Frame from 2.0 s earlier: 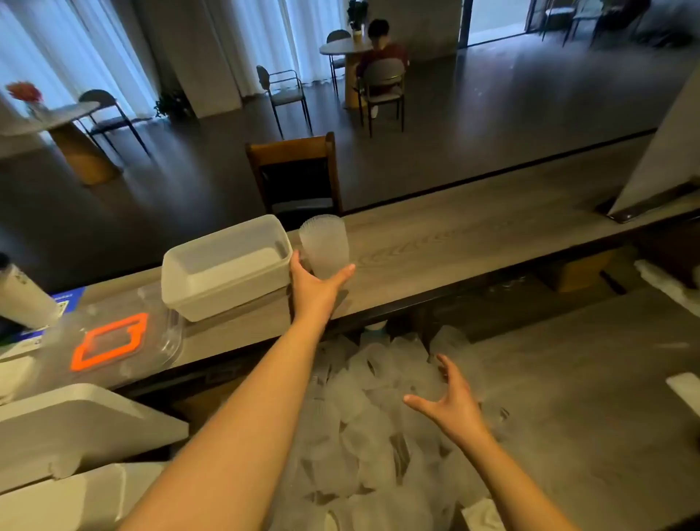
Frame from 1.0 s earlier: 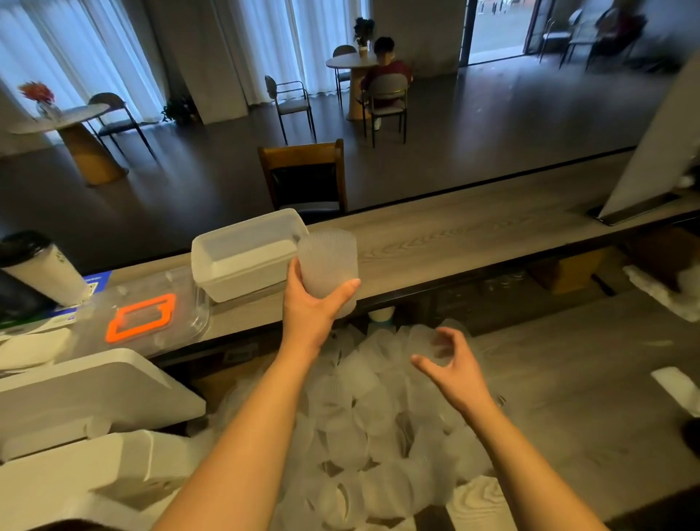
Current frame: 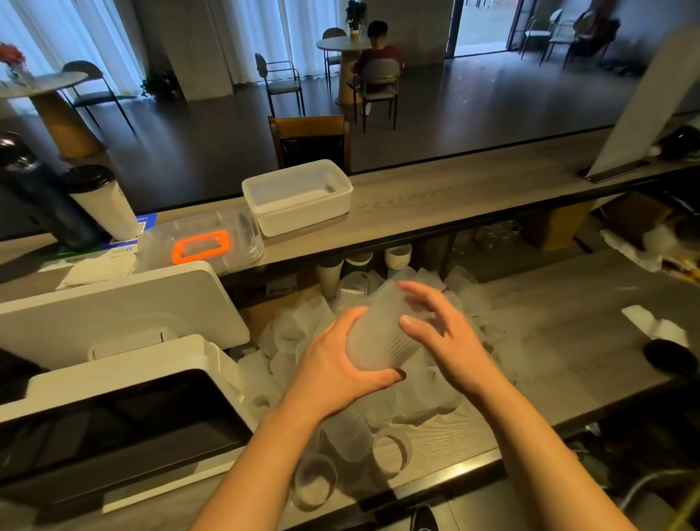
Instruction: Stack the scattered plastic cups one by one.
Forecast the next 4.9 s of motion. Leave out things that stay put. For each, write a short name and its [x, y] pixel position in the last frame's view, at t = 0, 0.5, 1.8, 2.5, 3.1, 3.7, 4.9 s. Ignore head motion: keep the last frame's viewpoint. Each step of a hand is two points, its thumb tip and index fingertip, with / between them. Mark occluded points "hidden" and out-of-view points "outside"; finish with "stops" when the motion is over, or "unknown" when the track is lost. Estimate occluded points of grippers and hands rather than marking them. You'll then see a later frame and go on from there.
stack of translucent plastic cups: [377, 336] [338, 330] [334, 318] [355, 324] [333, 318] [336, 303] [383, 309]
translucent plastic cup: hidden hidden [387, 300] [370, 296] hidden hidden hidden
translucent plastic cup: hidden hidden hidden hidden [394, 297] [385, 301] [399, 281]
left hand: [403, 373]/[377, 309] [365, 327]/[329, 313] [360, 322]/[315, 310] [383, 347]/[345, 306] [356, 325]/[320, 309] [359, 308]/[325, 298] [404, 332]/[373, 291]
right hand: [402, 319]/[394, 284] [435, 298]/[438, 286] [389, 288]/[400, 279] [369, 298]/[371, 270] [400, 305]/[398, 277] [387, 316]/[378, 282] [405, 269]/[390, 256]

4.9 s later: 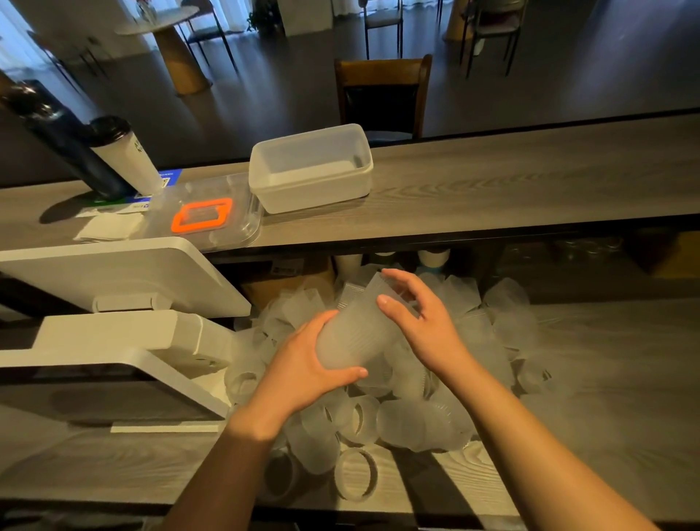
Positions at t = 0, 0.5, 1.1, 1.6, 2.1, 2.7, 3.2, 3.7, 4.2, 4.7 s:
stack of translucent plastic cups: [350, 337] [358, 330] [358, 304] [361, 307] [370, 324] [367, 330] [361, 351] [328, 402] [321, 425] [368, 390]
translucent plastic cup: hidden [426, 293] [421, 293] [426, 282] [412, 289] [384, 309] hidden hidden hidden hidden
translucent plastic cup: hidden hidden hidden hidden hidden hidden [430, 423] [430, 423] [430, 423] [452, 386]
left hand: [368, 373]/[345, 311] [383, 365]/[357, 305] [379, 331]/[349, 292] [382, 342]/[349, 288] [390, 362]/[364, 300] [389, 367]/[361, 309] [372, 369]/[359, 329] [329, 430]/[331, 373] [322, 455]/[330, 394] [375, 410]/[370, 362]
right hand: [381, 299]/[380, 271] [376, 300]/[376, 286] [407, 306]/[434, 267] [424, 280]/[443, 260] [428, 279]/[414, 257] [390, 304]/[381, 282] [420, 337]/[416, 317] [422, 456]/[428, 392] [420, 450]/[419, 390] [430, 404]/[443, 362]

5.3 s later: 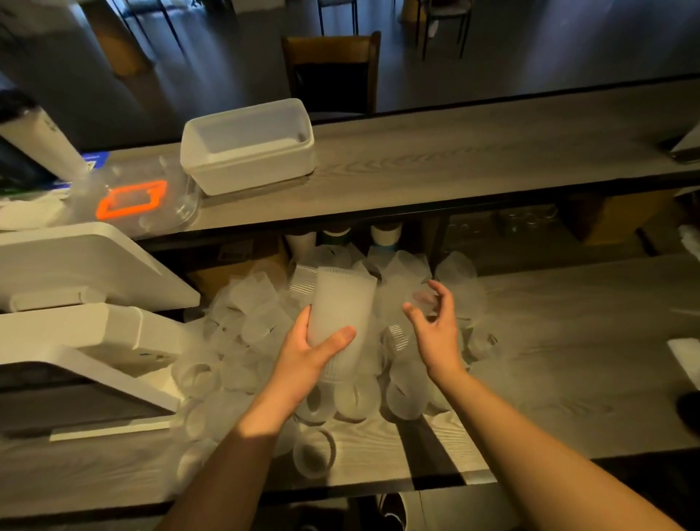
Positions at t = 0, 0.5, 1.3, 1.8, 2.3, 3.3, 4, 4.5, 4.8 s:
stack of translucent plastic cups: [340, 320] [360, 327] [355, 337] [358, 344] [358, 344] [381, 337] [415, 337] [429, 343] [426, 346]
translucent plastic cup: [422, 303] [413, 279] hidden hidden hidden hidden hidden hidden hidden
translucent plastic cup: [408, 374] [408, 374] [408, 374] [412, 377] [446, 338] hidden hidden hidden hidden
translucent plastic cup: hidden hidden hidden hidden [453, 395] [453, 395] [482, 378] [517, 329] [473, 317]
left hand: [352, 332]/[337, 304] [378, 359]/[345, 313] [368, 371]/[340, 327] [374, 372]/[345, 331] [376, 374]/[345, 332] [397, 376]/[366, 326] [434, 371]/[399, 326] [439, 382]/[412, 327] [433, 389]/[411, 329]
right hand: [405, 302]/[428, 280] [429, 284]/[419, 263] [411, 317]/[423, 299] [401, 394]/[423, 348] [433, 345]/[462, 308] [447, 315]/[443, 300] [472, 366]/[505, 368] [531, 310]/[505, 313] [473, 310]/[480, 281]

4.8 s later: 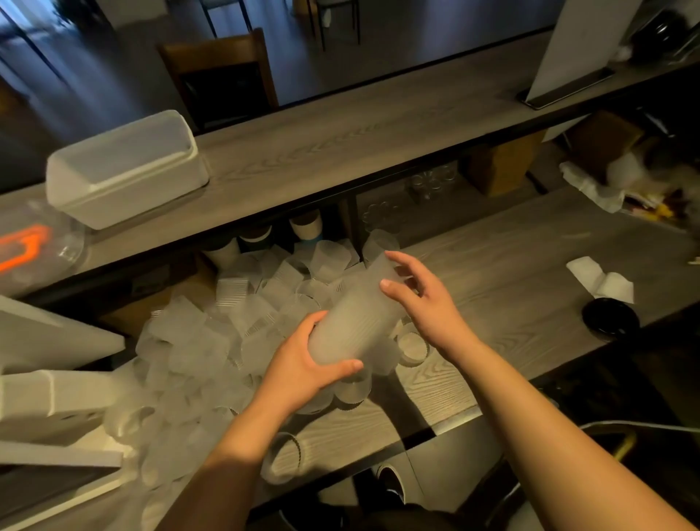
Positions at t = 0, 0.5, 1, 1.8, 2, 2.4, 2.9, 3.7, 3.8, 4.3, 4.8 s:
stack of translucent plastic cups: [350, 325] [336, 320] [322, 320] [310, 322] [321, 326] [315, 329] [302, 328] [310, 336] [311, 340] [317, 334] [286, 330]
translucent plastic cup: [411, 346] [411, 346] [415, 343] [418, 317] [401, 289] [339, 296] hidden hidden hidden hidden hidden
translucent plastic cup: hidden hidden hidden hidden hidden hidden hidden [379, 336] [381, 324] [344, 304] hidden
left hand: [362, 363]/[334, 313] [352, 355]/[320, 316] [339, 346]/[311, 316] [322, 350]/[302, 316] [332, 359]/[311, 317] [323, 368]/[307, 316] [306, 363]/[291, 320] [309, 375]/[297, 327] [312, 378]/[300, 327] [318, 375]/[302, 321] [292, 352]/[285, 315]
right hand: [381, 280]/[384, 252] [390, 278]/[384, 273] [411, 362]/[436, 334] [410, 325]/[433, 300] [405, 282]/[413, 269] [347, 295]/[353, 267] [375, 312]/[402, 314] [379, 333]/[405, 323] [381, 317]/[401, 305] [342, 308]/[353, 273] [376, 312]/[385, 301]

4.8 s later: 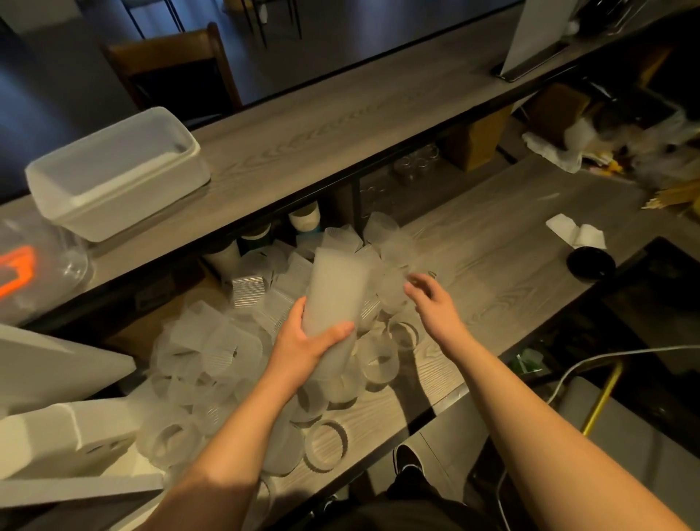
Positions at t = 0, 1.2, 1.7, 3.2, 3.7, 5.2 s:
stack of translucent plastic cups: [334, 310] [305, 365] [287, 387] [288, 387] [296, 391] [301, 357]
translucent plastic cup: hidden [378, 283] [307, 343] hidden hidden hidden
translucent plastic cup: hidden hidden hidden [374, 317] [319, 344] hidden
translucent plastic cup: hidden hidden hidden [366, 394] [366, 394] [391, 341]
left hand: [351, 327]/[325, 298] [322, 403]/[294, 346] [294, 456]/[271, 384] [304, 424]/[283, 372] [306, 460]/[279, 388] [316, 389]/[292, 344]
right hand: [404, 284]/[407, 274] [379, 276]/[380, 263] [301, 343]/[304, 304] [370, 314]/[381, 290] [311, 353]/[322, 311] [390, 329]/[391, 327]

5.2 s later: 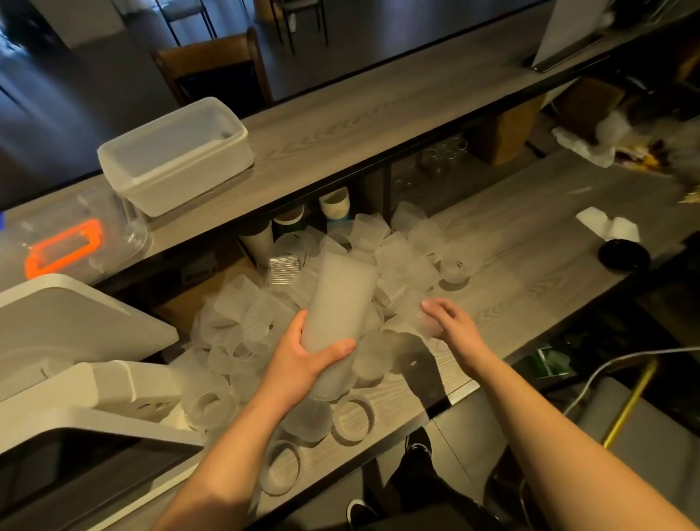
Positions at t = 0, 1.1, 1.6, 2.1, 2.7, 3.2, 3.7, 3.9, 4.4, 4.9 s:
stack of translucent plastic cups: [338, 319] [309, 347] [287, 355] [299, 354] [341, 342] [337, 334] [298, 340] [297, 344] [305, 353] [336, 363]
translucent plastic cup: [375, 354] [375, 354] [368, 356] [389, 346] [390, 282] [351, 290] hidden hidden hidden hidden
translucent plastic cup: hidden hidden hidden [368, 370] [368, 370] [368, 370] [368, 370] [366, 367] [392, 359] [402, 308]
left hand: [353, 344]/[328, 309] [328, 366]/[306, 336] [303, 372]/[284, 340] [314, 375]/[293, 338] [354, 395]/[320, 342] [352, 389]/[318, 340] [313, 362]/[292, 330] [311, 364]/[291, 333] [320, 374]/[300, 344] [353, 408]/[318, 357]
right hand: [418, 305]/[419, 305] [372, 313]/[387, 296] [351, 366]/[386, 342] [377, 347]/[393, 327] [390, 277]/[398, 250] [361, 287]/[357, 280] [377, 389]/[390, 343] [369, 396]/[379, 342] [388, 375]/[401, 343] [408, 298]/[409, 273]

